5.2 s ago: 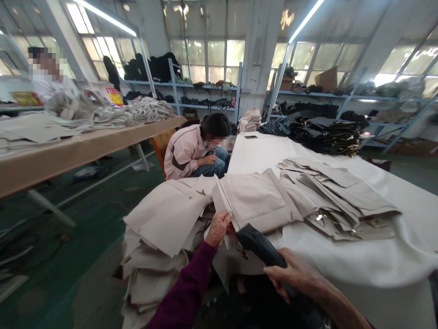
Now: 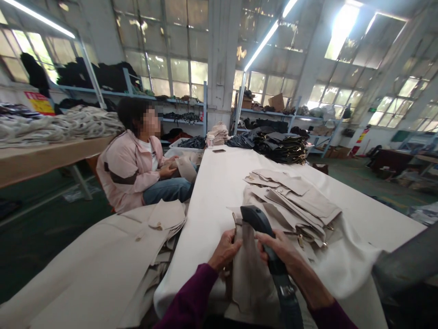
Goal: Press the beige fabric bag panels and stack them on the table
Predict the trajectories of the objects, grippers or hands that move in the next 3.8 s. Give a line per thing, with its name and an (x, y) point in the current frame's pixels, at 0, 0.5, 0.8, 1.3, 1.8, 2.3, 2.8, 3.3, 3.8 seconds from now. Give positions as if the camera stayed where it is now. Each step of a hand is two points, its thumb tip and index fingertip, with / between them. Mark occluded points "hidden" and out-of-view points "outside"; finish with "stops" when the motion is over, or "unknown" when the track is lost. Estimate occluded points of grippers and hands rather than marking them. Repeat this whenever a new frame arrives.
black handheld pressing tool: (264, 233) (263, 231) (262, 230) outside (248, 322) outside (268, 325) (283, 304) (252, 254)
beige bag panel with flap: (253, 265) (259, 264) (256, 264) (263, 254) (264, 258) (259, 249) (262, 249) (261, 250) (256, 255)
left hand: (244, 237)/(249, 236) (243, 236)/(247, 233) (244, 239)/(248, 233) (237, 230)/(238, 227) (233, 231)/(233, 231) (229, 229)/(228, 232) (232, 229)/(230, 232) (235, 234)/(237, 224) (236, 232)/(241, 231)

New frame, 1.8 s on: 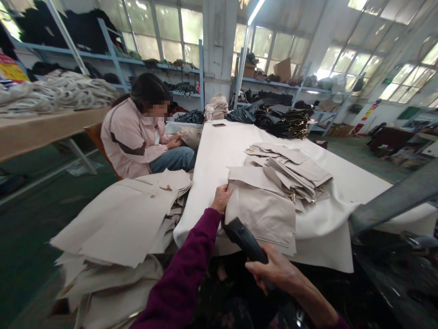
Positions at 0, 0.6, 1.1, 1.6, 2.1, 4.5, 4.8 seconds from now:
black handheld pressing tool: (248, 242) (261, 259) (263, 243) (275, 231) (253, 197) hidden (296, 246)
beige bag panel with flap: (261, 208) (257, 203) (260, 202) (260, 201) (255, 204) (235, 200) (234, 199)
left hand: (236, 188)/(236, 189) (232, 187)/(231, 190) (235, 187)/(233, 190) (238, 189)/(239, 182) (239, 187)/(243, 187) (248, 229)/(250, 215) (248, 228)/(253, 217)
right hand: (250, 269)/(251, 271) (260, 280)/(266, 285) (261, 263)/(266, 269) (277, 247)/(276, 248) (250, 208)/(258, 221) unknown

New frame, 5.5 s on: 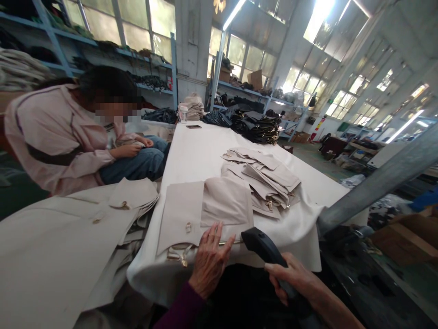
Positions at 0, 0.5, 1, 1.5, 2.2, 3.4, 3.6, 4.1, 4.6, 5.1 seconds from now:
black handheld pressing tool: (266, 249) (290, 237) (267, 232) (260, 247) (191, 237) (241, 231) (238, 240) (233, 250) (213, 249) (213, 256)
beige bag panel with flap: (207, 214) (208, 213) (209, 215) (210, 214) (205, 214) (210, 213) (210, 212) (216, 209) (214, 207) (211, 205)
left hand: (228, 247)/(236, 234) (230, 246)/(236, 234) (229, 248)/(236, 234) (200, 258)/(200, 242) (189, 261)/(192, 247) unknown
right hand: (263, 258)/(272, 276) (287, 251)/(291, 266) (264, 241)/(271, 259) (260, 270)/(270, 282) (189, 244)/(197, 250) (235, 245)/(245, 256) (235, 256)/(246, 271) (235, 271)/(243, 278) (213, 268)/(220, 271) (213, 275)/(219, 273)

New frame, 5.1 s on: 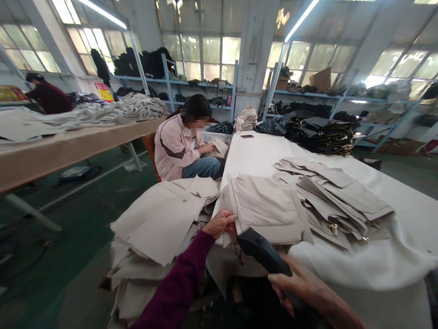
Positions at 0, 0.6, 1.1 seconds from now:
black handheld pressing tool: (266, 253) (274, 248) hidden
left hand: (240, 215)/(237, 223) (243, 211)/(243, 223) (253, 242)/(255, 233)
right hand: (265, 269)/(269, 271) (275, 262)/(280, 270) unknown

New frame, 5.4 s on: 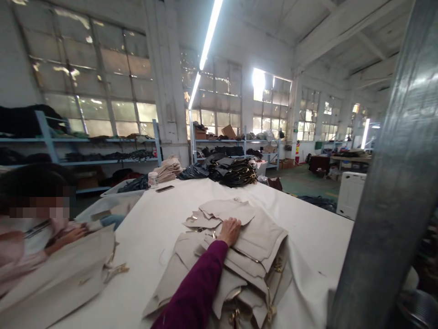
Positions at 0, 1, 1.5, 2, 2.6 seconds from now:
beige bag panel with gold clasp: (228, 212) outside hidden hidden hidden

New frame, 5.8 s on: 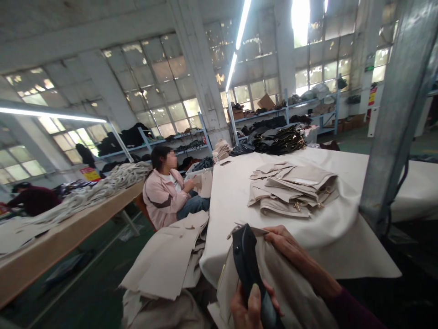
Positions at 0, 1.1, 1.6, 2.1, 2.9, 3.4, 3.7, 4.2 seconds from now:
black handheld pressing tool: (248, 265) hidden hidden (222, 265) (227, 262) (240, 254) (235, 248) (232, 260)
beige bag panel with gold clasp: hidden hidden hidden (262, 213) (251, 223) (252, 230) (263, 238) (261, 241)

